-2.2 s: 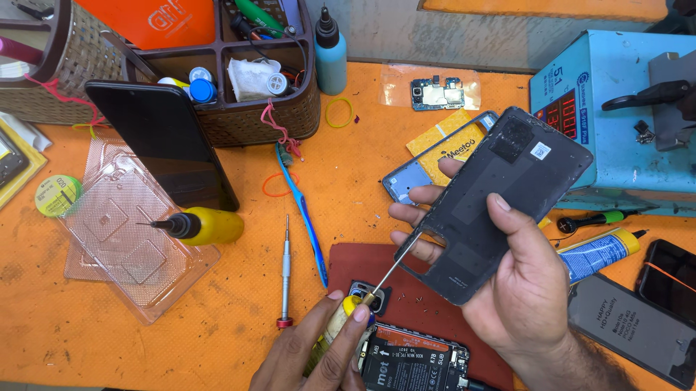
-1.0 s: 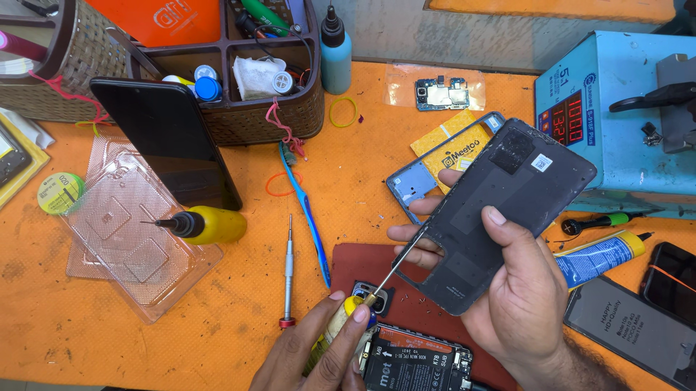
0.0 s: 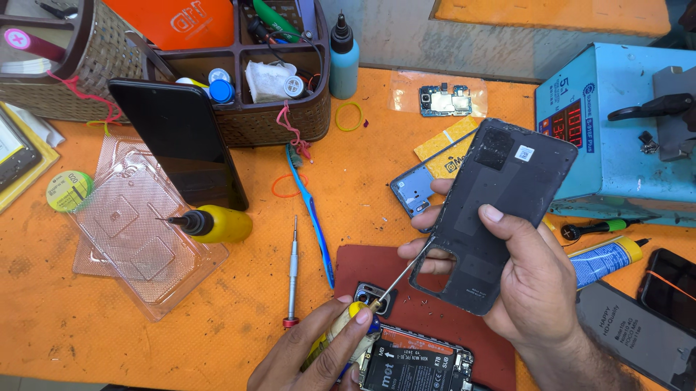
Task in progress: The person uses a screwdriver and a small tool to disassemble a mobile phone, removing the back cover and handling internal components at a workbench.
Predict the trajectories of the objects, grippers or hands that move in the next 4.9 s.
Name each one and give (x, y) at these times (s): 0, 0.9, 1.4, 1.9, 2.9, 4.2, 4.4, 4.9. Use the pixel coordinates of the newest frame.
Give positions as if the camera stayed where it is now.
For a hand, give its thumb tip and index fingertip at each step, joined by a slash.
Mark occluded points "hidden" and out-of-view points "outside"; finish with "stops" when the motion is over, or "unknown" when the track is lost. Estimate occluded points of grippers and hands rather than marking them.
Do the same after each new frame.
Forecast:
black phone back cover: (494, 215) (484, 217) (532, 186) (521, 200) (515, 204) (504, 209) (498, 210) (503, 209)
yellow-handled rotary tool with a metal shaft: (355, 313) (353, 311) (343, 321) (357, 319) (360, 316) (364, 330) (366, 330) (376, 334)
left hand: (350, 360)/(364, 314) (352, 357)/(362, 310) (346, 369)/(355, 319) (353, 367)/(365, 319) (359, 362)/(369, 317) (359, 364)/(379, 335) (360, 361)/(380, 335) (373, 375)/(389, 340)
right hand: (495, 209)/(442, 187) (483, 208)/(436, 190) (532, 178)/(487, 153) (524, 192)/(476, 165) (513, 195)/(468, 172) (505, 202)/(465, 194) (499, 202)/(461, 193) (505, 203)/(470, 199)

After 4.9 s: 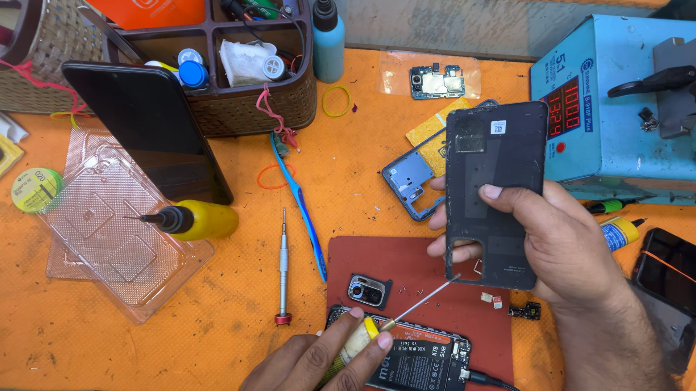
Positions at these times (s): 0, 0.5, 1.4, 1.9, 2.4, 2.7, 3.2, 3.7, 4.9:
black phone back cover: (495, 195) (493, 198) (482, 212) (493, 217) (485, 210) (479, 217) (473, 225) (467, 224) (473, 227)
yellow-handled rotary tool with a metal shaft: (368, 329) (363, 328) (366, 334) (360, 348) (362, 343) stops
left hand: (366, 371)/(381, 335) (355, 367)/(375, 335) (354, 370)/(379, 341) (350, 380)/(369, 355) (344, 371)/(364, 348) stops
right hand: (497, 189)/(460, 186) (497, 190)/(450, 186) (482, 209)/(444, 210) (499, 214)/(463, 217) (488, 208)/(452, 215) (484, 213)/(448, 220) (474, 223)/(434, 230) (464, 223)/(429, 232) (473, 225)/(438, 231)

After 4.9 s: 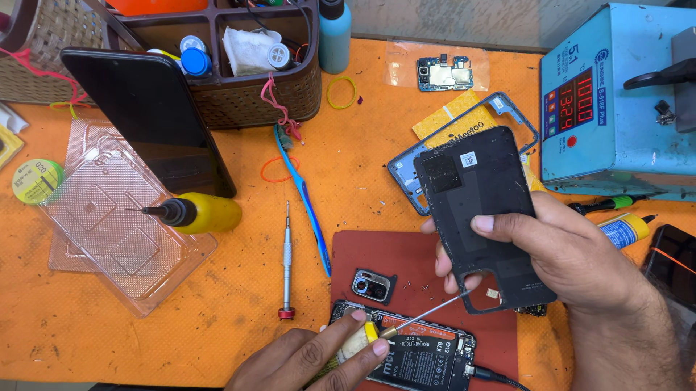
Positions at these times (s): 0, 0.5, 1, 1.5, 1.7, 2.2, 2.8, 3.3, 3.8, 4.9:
black phone back cover: (484, 219) (484, 222) (470, 233) (484, 235) (495, 217) (481, 228) (484, 228) (477, 241) (456, 259) (477, 223)
yellow-handled rotary tool with a metal shaft: (368, 333) (369, 336) (373, 336) (347, 343) (325, 324) (369, 337) (365, 334) (372, 338) (378, 340) (349, 321)
left hand: (351, 364)/(376, 340) (352, 365)/(377, 342) (354, 363)/(381, 340) (341, 370)/(358, 348) (316, 354)/(334, 336) (351, 364)/(375, 343) (350, 365)/(374, 342) (360, 369)/(381, 349) (362, 367)/(386, 347) (344, 364)/(361, 333)
right hand: (484, 218)/(447, 224) (483, 220)/(442, 227) (468, 235)/(433, 240) (485, 237)/(446, 237) (498, 220)/(453, 222) (479, 230)/(438, 237) (487, 230)/(440, 236) (480, 244)/(432, 246) (459, 264)/(422, 271) (482, 224)/(433, 226)

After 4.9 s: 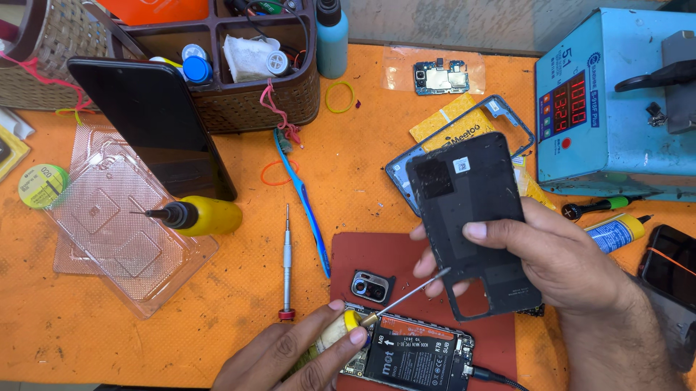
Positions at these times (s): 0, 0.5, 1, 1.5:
yellow-handled rotary tool with a metal shaft: (348, 323) (346, 316) (344, 312) (341, 308)
left hand: (343, 366)/(359, 334) (340, 362)/(356, 325) (339, 362)/(354, 322) (334, 353)/(349, 317)
right hand: (478, 227)/(430, 229) (476, 218)/(432, 216) (477, 215)/(432, 215) (479, 213)/(431, 215)

